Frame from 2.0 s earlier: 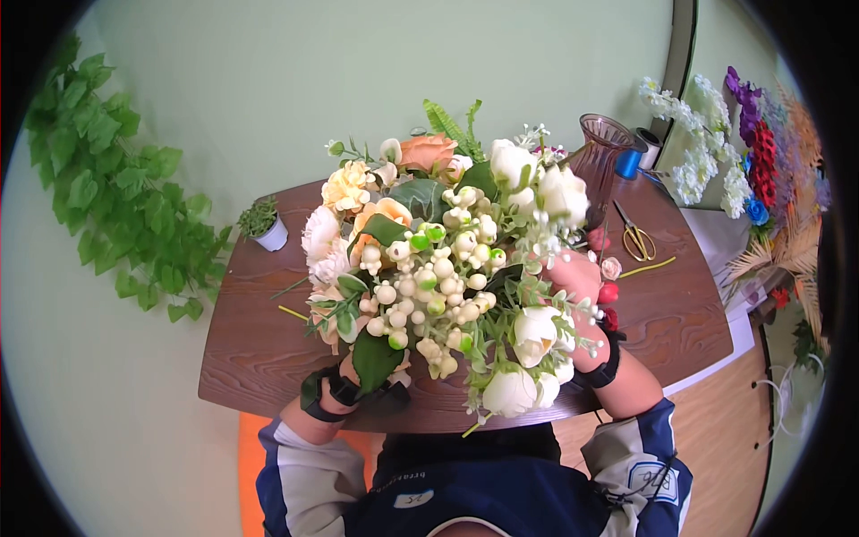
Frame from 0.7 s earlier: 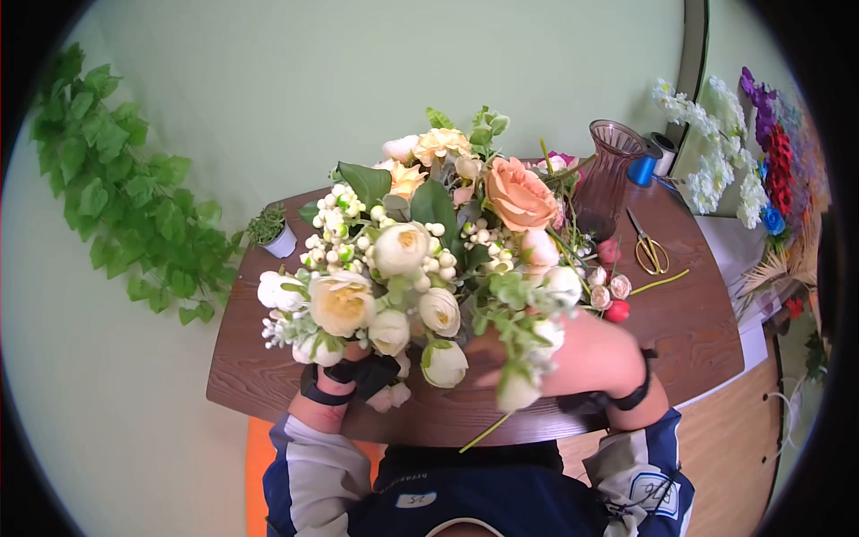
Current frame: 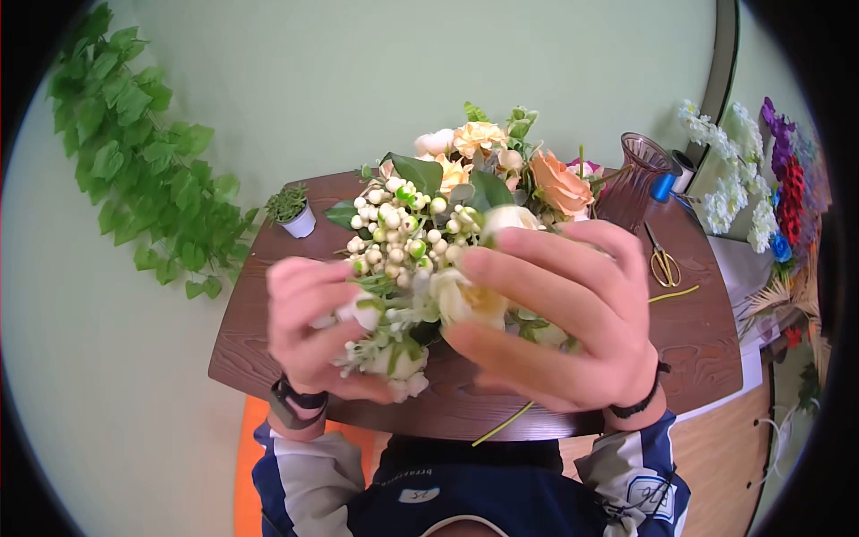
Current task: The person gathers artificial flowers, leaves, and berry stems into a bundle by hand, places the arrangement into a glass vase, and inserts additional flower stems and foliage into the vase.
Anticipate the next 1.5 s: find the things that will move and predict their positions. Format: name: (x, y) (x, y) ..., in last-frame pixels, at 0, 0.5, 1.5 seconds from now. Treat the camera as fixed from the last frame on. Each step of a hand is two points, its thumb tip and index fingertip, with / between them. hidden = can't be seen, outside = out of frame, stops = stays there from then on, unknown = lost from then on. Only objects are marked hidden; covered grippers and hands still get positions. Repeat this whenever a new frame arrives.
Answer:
left hand: (381, 345)/(341, 319) (398, 302)/(403, 292) (324, 194)/(339, 178)
right hand: (479, 372)/(478, 317) (533, 305)/(508, 273) (522, 300)/(512, 280)

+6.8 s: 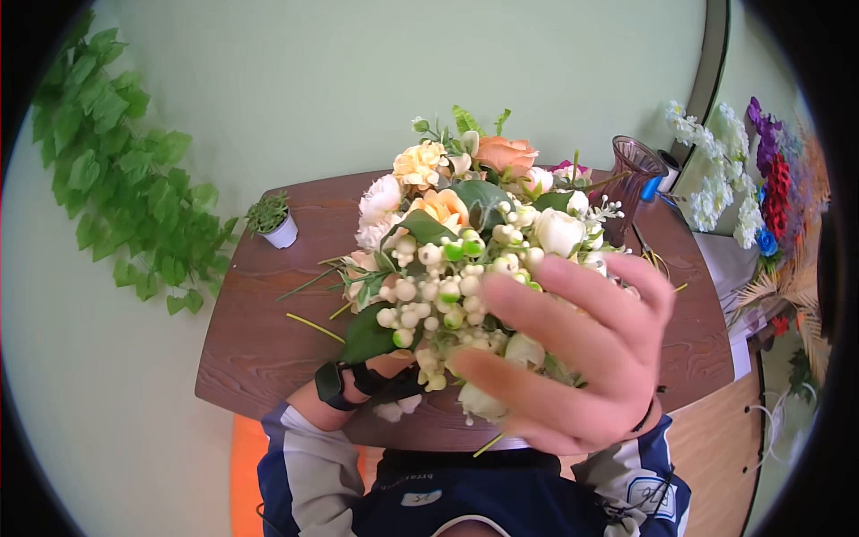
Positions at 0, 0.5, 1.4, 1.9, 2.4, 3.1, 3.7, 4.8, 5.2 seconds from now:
bouquet of white and peach flowers with berries: hidden (465, 251) (483, 266) (491, 259) (499, 254) (495, 264) (499, 262) (504, 259) (495, 260)
right hand: (517, 397)/(501, 328) (496, 325)/(470, 291) (634, 189)/(612, 147) (563, 262)/(537, 234) (595, 264)/(553, 214) (603, 191)/(561, 163) (616, 201)/(588, 191) (613, 286)/(596, 168) (570, 277)/(547, 198)

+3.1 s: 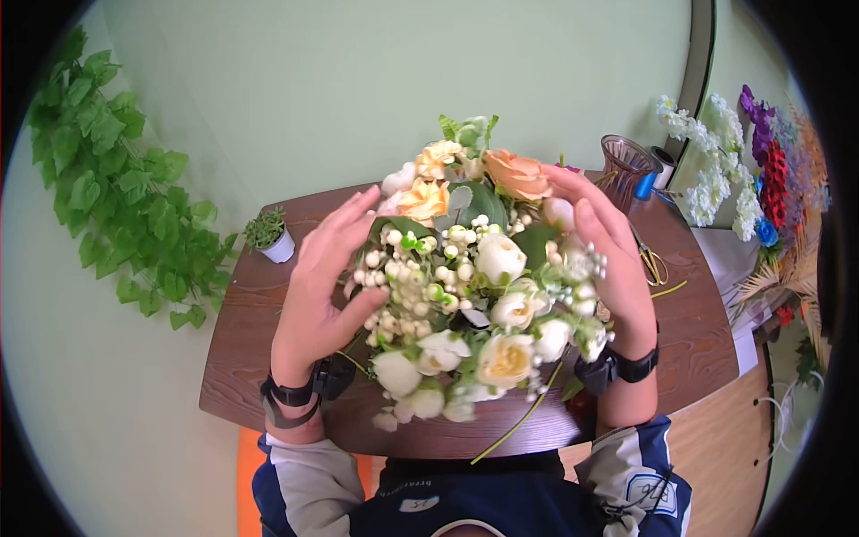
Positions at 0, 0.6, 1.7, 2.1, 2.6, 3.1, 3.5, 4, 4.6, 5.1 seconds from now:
bouquet of white and peach flowers with berries: (472, 275) (476, 273) (476, 270) (466, 273) (452, 278) (456, 275) (463, 272) stops
left hand: (393, 297)/(380, 213) (369, 276)/(373, 227) (412, 391)/(431, 286) (425, 396)/(446, 298) (343, 329)/(342, 227) (416, 370)/(400, 250) (405, 346)/(399, 264) (398, 323)/(370, 227) (397, 328)/(382, 247) (336, 283)/(327, 254)
right hand: (579, 196)/(537, 169) (595, 204)/(568, 195) (583, 294)/(566, 172) (543, 285)/(520, 207) (611, 230)/(597, 167) (509, 326)/(503, 285) (536, 277)/(524, 248) (534, 375)/(543, 218) (550, 310)/(529, 216) (569, 331)/(543, 224)

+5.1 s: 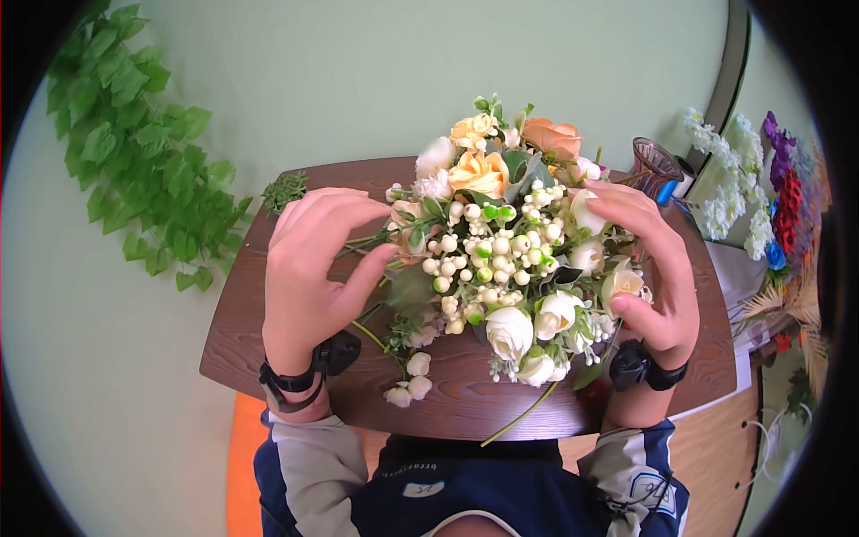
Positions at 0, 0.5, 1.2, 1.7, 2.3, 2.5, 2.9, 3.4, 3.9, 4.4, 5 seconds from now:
pale pink rose sprig: (378, 344) (378, 344) (379, 364) (299, 289) (266, 263) (267, 290) (322, 227) (268, 258) (307, 390) (364, 415) (361, 313)
pale pink rose sprig with curved stem: (552, 387) (552, 387) (552, 387) (552, 387) (561, 365) (563, 364) (540, 367) (515, 368) (519, 357) (506, 355) (504, 359)
left hand: (382, 242)/(378, 210) (357, 260)/(363, 250) (343, 347)/(347, 340) (258, 292)/(254, 293) (214, 254)/(255, 259) (165, 264)/(223, 276) (192, 212)/(256, 222) (305, 269)/(359, 257) (382, 361)/(374, 353) (448, 359)/(420, 363) (488, 290)/(487, 293)
right hand: (616, 308)/(598, 205) (629, 298)/(612, 197) (637, 307)/(634, 202) (702, 288)/(703, 299) (583, 364)/(586, 360) (583, 359)/(584, 357) (562, 360)/(555, 347) (537, 357)/(523, 337) (509, 362)/(496, 325) (526, 353)/(506, 324) (528, 353)/(519, 327)

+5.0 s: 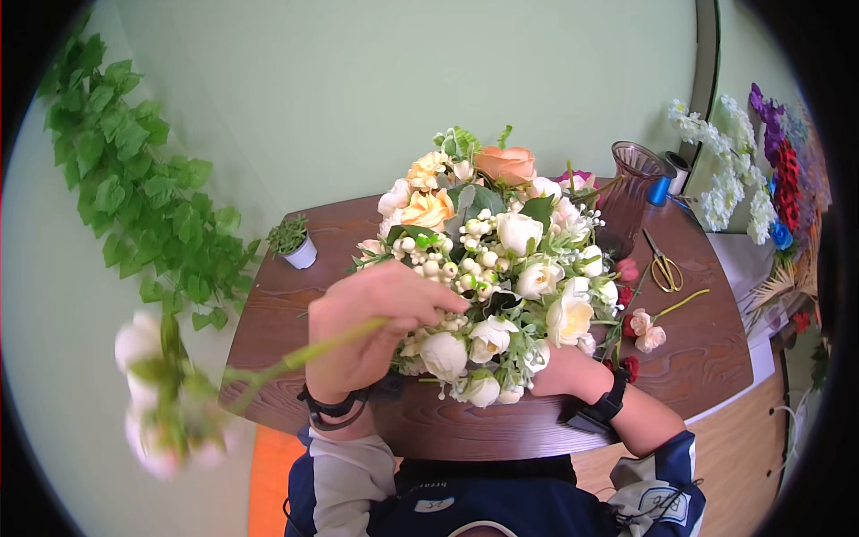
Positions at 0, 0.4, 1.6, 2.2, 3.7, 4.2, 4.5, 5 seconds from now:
bouquet of white and peach flowers with berries: (486, 268) (486, 268) (486, 268) (486, 268) (491, 238) (488, 261) (478, 270) (475, 273)
pale pink rose sprig: (315, 349) (392, 383) (437, 345) (419, 280) (494, 254) (487, 302) (462, 328) (453, 328)
pale pink rose sprig with curved stem: (503, 380) hidden hidden hidden (526, 356) (556, 331) (579, 311) (624, 266)
left hand: (429, 324)/(433, 326) (429, 325)/(441, 300) (407, 336)/(444, 261) (410, 295)/(399, 283) (463, 330)/(482, 273) (470, 369)/(471, 351) (446, 392)/(446, 374) (403, 379)/(382, 324)
right hand: (526, 372)/(515, 348) (526, 372)/(533, 365) (525, 370)/(502, 350) (530, 375)/(509, 356) (535, 360)/(532, 346) (533, 360)/(514, 336) (540, 350)/(515, 329) (605, 274)/(601, 270)

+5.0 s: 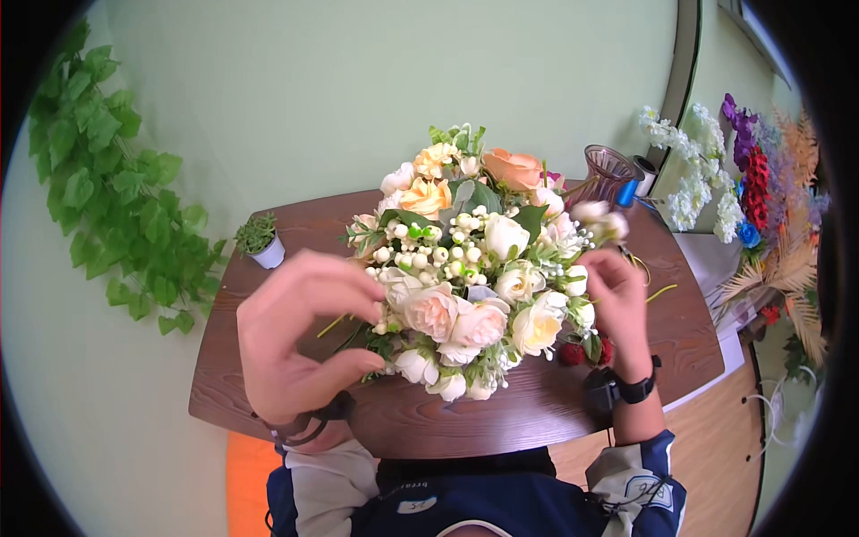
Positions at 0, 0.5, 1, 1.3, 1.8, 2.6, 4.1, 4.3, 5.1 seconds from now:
bouquet of white and peach flowers with berries: (470, 266) (480, 262) (490, 250) (489, 244) (479, 254) (412, 274) (405, 279) (443, 266) (421, 278)
pale pink rose sprig: (450, 321) (447, 322) (436, 326) (429, 326) (465, 322) (413, 325) hidden hidden hidden
pale pink rose sprig with curved stem: (600, 262) (721, 196) (672, 146) (659, 162) (657, 211) (728, 267) (217, 253) (166, 291) (231, 293)
left hand: (401, 375)/(378, 319) (453, 327)/(435, 221) (425, 300)/(424, 222) (404, 294)/(427, 223) (455, 309)/(442, 217) (378, 317)/(369, 297) (260, 300)/(255, 303) (215, 295)/(225, 301) (287, 314)/(295, 311)
right hand: (580, 269)/(577, 266) (773, 174)/(774, 158) (708, 100)/(704, 83) (689, 120)/(688, 105) (689, 188)/(688, 181) (822, 254)/(813, 236) (386, 333)/(348, 301) (416, 327)/(399, 301) (458, 285)/(437, 270)

